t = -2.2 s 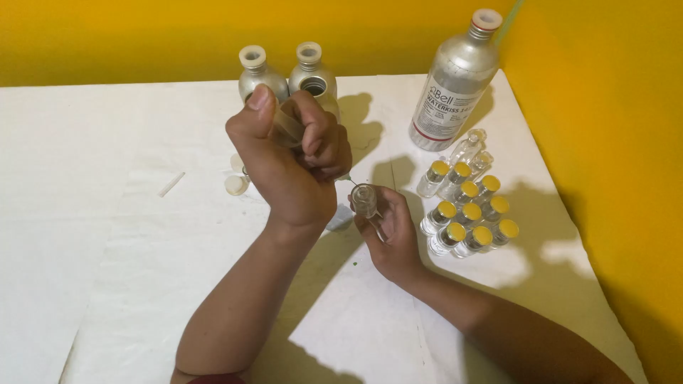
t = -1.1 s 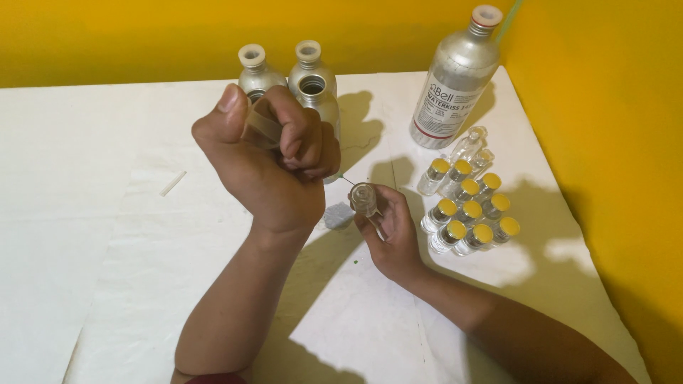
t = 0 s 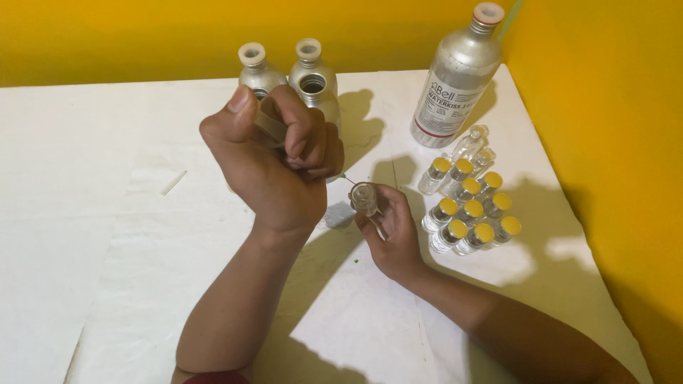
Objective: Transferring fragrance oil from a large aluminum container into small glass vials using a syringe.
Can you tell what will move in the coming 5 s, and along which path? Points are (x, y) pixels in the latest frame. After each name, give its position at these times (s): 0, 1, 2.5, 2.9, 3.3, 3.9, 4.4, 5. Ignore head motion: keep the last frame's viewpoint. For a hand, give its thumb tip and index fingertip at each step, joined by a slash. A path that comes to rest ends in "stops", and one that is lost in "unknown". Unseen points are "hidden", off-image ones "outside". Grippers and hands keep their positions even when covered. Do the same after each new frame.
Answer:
clear plastic syringe with needle: (275, 130) (280, 131) (301, 135) (302, 135) (305, 136) (262, 104) (173, 54) (212, 51)
left hand: (234, 95)/(286, 151) (248, 97)/(291, 154) (279, 100)/(307, 153) (282, 100)/(308, 152) (289, 104)/(310, 153) (234, 109)/(276, 84) (137, 38)/(165, 14) (177, 29)/(211, 28)

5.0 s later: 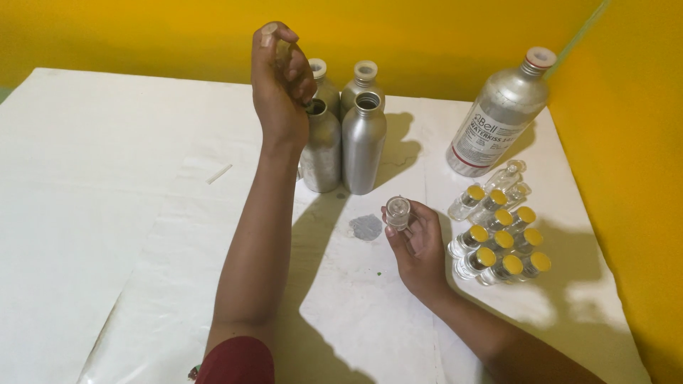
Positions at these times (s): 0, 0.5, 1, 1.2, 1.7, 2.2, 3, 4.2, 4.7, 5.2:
clear plastic syringe with needle: (286, 62) (292, 57) (301, 57) (301, 58) (299, 55) (300, 56) (300, 55) (290, 58) (290, 58) (295, 57)
left hand: (261, 40)/(289, 42) (271, 36)/(299, 29) (279, 34)/(310, 23) (279, 36)/(309, 22) (275, 33)/(306, 20) (275, 31)/(307, 17) (275, 28)/(304, 10) (260, 32)/(296, 40) (262, 33)/(297, 20) (267, 30)/(307, 27)

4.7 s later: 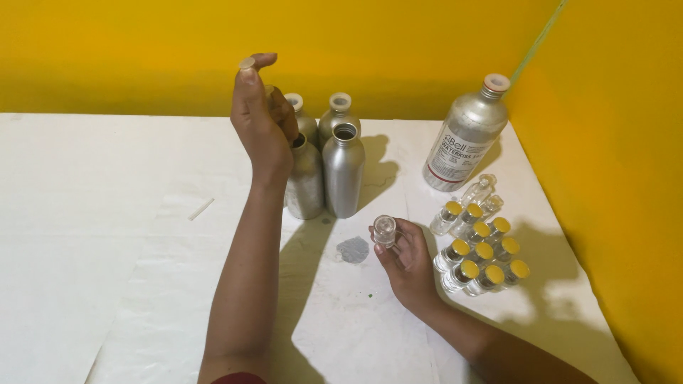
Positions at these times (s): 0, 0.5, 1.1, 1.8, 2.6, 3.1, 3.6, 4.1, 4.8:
clear plastic syringe with needle: (270, 96) (275, 94) (272, 94) (260, 95) (330, 173) (348, 170) (349, 174) (343, 177) (335, 177)
left hand: (242, 75)/(274, 60) (247, 73)/(284, 66) (247, 77)/(283, 72) (227, 79)/(267, 69) (308, 148)/(334, 196) (328, 144)/(342, 192) (330, 152)/(346, 196) (323, 155)/(343, 199) (319, 153)/(336, 197)

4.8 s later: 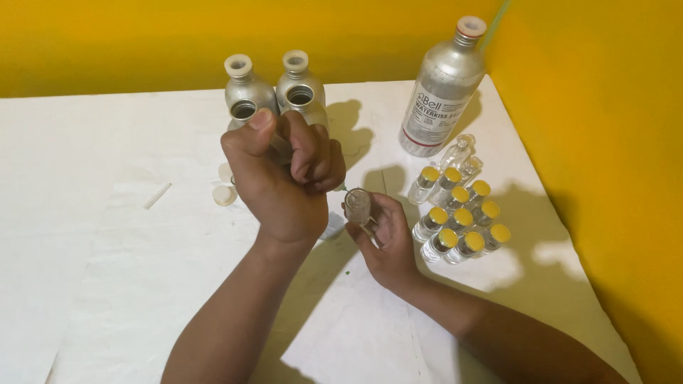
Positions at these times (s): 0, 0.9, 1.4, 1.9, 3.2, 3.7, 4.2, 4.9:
clear plastic syringe with needle: (285, 147) (274, 143) (264, 144) (265, 144) (282, 148) (284, 149) (185, 125) (181, 69)
left hand: (260, 119)/(290, 172) (249, 116)/(279, 173) (238, 117)/(269, 174) (242, 116)/(271, 175) (264, 118)/(284, 170) (266, 119)/(285, 169) (145, 140)/(202, 128) (138, 50)/(153, 5)

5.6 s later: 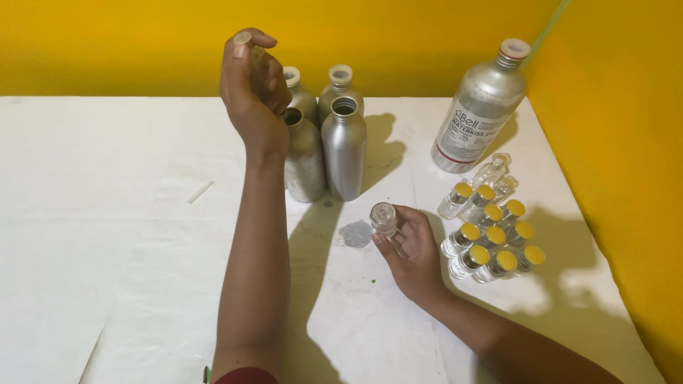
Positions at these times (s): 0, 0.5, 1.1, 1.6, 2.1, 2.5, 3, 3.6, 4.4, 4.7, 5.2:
clear plastic syringe with needle: (261, 70) (264, 68) (262, 67) (262, 68) (263, 68) (263, 67) (261, 68) (262, 66) (261, 65) (267, 64) (250, 86)
left hand: (233, 48)/(267, 44) (242, 48)/(270, 40) (234, 45)/(264, 26) (230, 46)/(262, 26) (235, 47)/(264, 23) (233, 45)/(263, 20) (231, 45)/(260, 20) (227, 46)/(259, 18) (229, 44)/(265, 27) (241, 39)/(272, 21) (225, 88)/(257, 66)

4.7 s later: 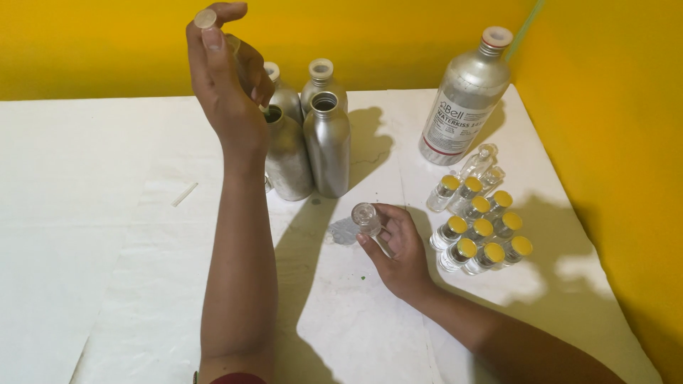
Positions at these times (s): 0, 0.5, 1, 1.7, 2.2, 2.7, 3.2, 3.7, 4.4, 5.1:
clear plastic syringe with needle: (236, 62) (209, 87) (315, 141) (333, 142) (333, 145) (332, 146) (330, 147) (328, 148) stops
left hand: (204, 36)/(239, 15) (179, 90)/(216, 64) (285, 101)/(323, 165) (311, 101)/(338, 167) (312, 107)/(339, 168) (311, 107)/(336, 166) (310, 108)/(335, 166) (307, 106)/(333, 164) stops

